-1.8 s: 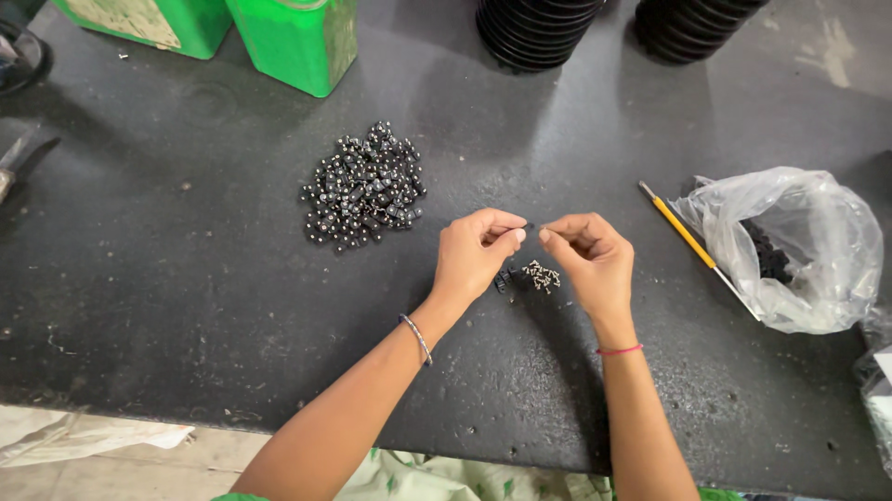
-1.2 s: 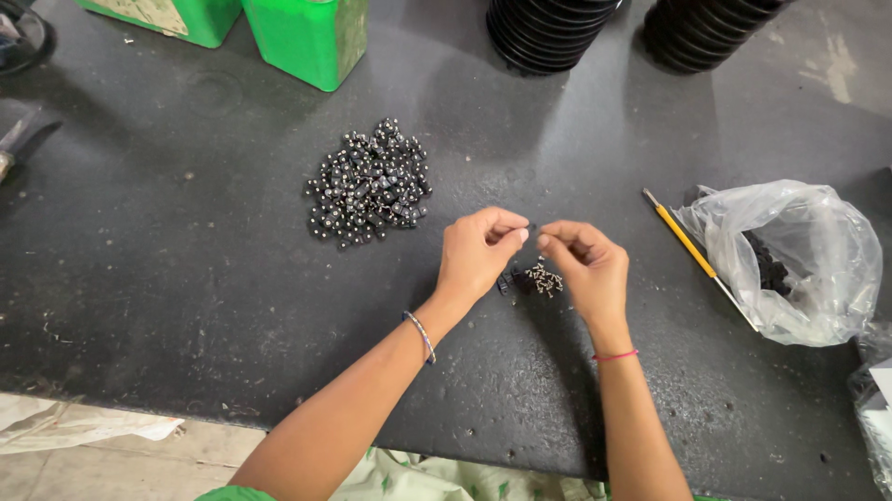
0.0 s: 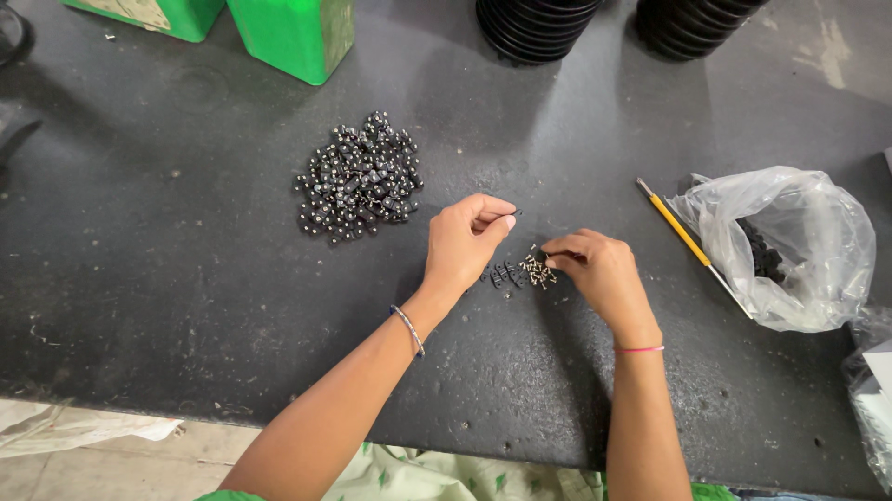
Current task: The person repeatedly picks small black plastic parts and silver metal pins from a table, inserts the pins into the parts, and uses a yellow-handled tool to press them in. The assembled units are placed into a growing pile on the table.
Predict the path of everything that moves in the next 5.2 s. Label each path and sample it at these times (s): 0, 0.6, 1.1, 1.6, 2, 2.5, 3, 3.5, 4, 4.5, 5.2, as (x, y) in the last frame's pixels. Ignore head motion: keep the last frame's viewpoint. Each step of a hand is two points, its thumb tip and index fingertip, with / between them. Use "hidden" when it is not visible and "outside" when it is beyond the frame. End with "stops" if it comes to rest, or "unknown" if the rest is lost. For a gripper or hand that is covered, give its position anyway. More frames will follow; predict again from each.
small black plastic part: (516, 212) (520, 216) (528, 230) (530, 235) (532, 235) (537, 229) (511, 205) (510, 210) (514, 210) (515, 217) (535, 228)
small silver pin: hidden (548, 256) (531, 233) (533, 237) (534, 237) (539, 230) hidden hidden hidden hidden hidden
small silver pin: hidden hidden hidden hidden hidden hidden hidden (536, 245) (544, 229) stops
left hand: (508, 220)/(507, 209) (511, 223)/(511, 213) (519, 232)/(518, 225) (522, 237)/(524, 230) (522, 236)/(527, 228) (529, 235)/(532, 225) (509, 212)/(521, 203) (510, 220)/(515, 211) (514, 219)/(520, 214) (518, 223)/(519, 218) (531, 235)/(523, 228)
right hand: (550, 259)/(548, 245) (554, 259)/(555, 246) (538, 237)/(541, 229) (540, 241)/(541, 238) (538, 242)/(536, 230) (546, 235)/(543, 224) (539, 252)/(537, 235) (542, 247)/(543, 240) (548, 234)/(553, 229) (544, 232)/(544, 228) (546, 232)/(544, 229)

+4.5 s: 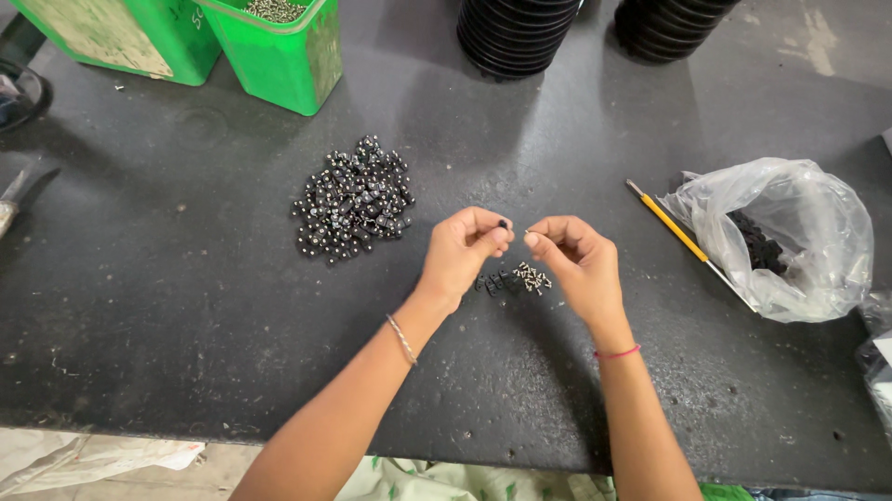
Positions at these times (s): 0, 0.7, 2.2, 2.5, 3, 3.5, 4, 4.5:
yellow-handled metal tool: (691, 246) (691, 246) (685, 247) (671, 266) (606, 245) (606, 243) (611, 242) (593, 250)
small black plastic part: (503, 224) (523, 233) (501, 220) (491, 217) (487, 211) (489, 215) stops
left hand: (506, 230)/(507, 225) (519, 241)/(511, 234) (497, 224)/(500, 216) (488, 224)/(493, 212) (482, 217)/(488, 207) (486, 222)/(491, 211) stops
right hand: (532, 236)/(532, 233) (534, 237)/(532, 234) (647, 230)/(663, 211) (631, 236)/(633, 229) (545, 232)/(548, 217) (543, 235)/(544, 221) (549, 236)/(541, 229) (545, 239)/(539, 229)

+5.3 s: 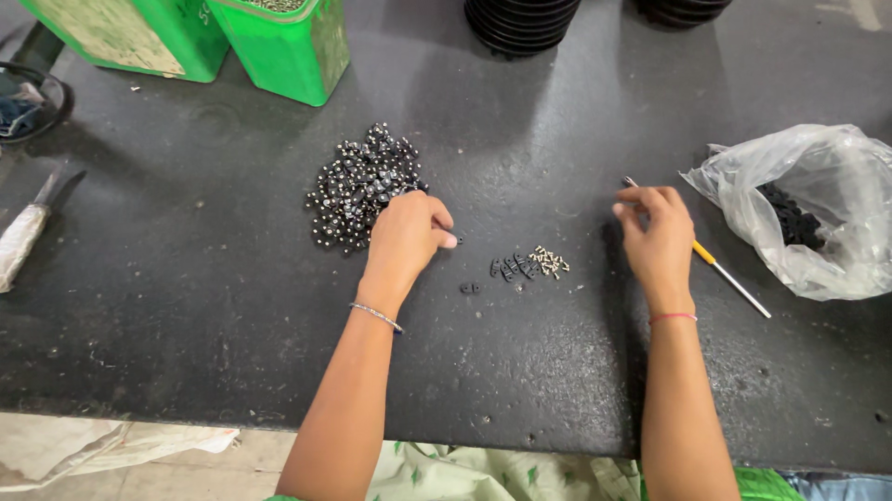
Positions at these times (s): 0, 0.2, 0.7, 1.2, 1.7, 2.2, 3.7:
small heap of silver pins: (549, 262) (549, 262) (542, 253) (549, 248) (545, 241) stops
left hand: (449, 241)/(445, 226) (455, 248)/(450, 236) (468, 244)/(468, 221) (470, 237)/(471, 222) (473, 238)/(472, 230) (498, 218)/(501, 205) (527, 222)/(527, 212)
right hand: (615, 210)/(622, 197) (576, 240)/(575, 224) (531, 270)/(525, 240) (548, 223)/(542, 213) (583, 223)/(581, 209) (562, 232)/(561, 217) (540, 220)/(537, 211)

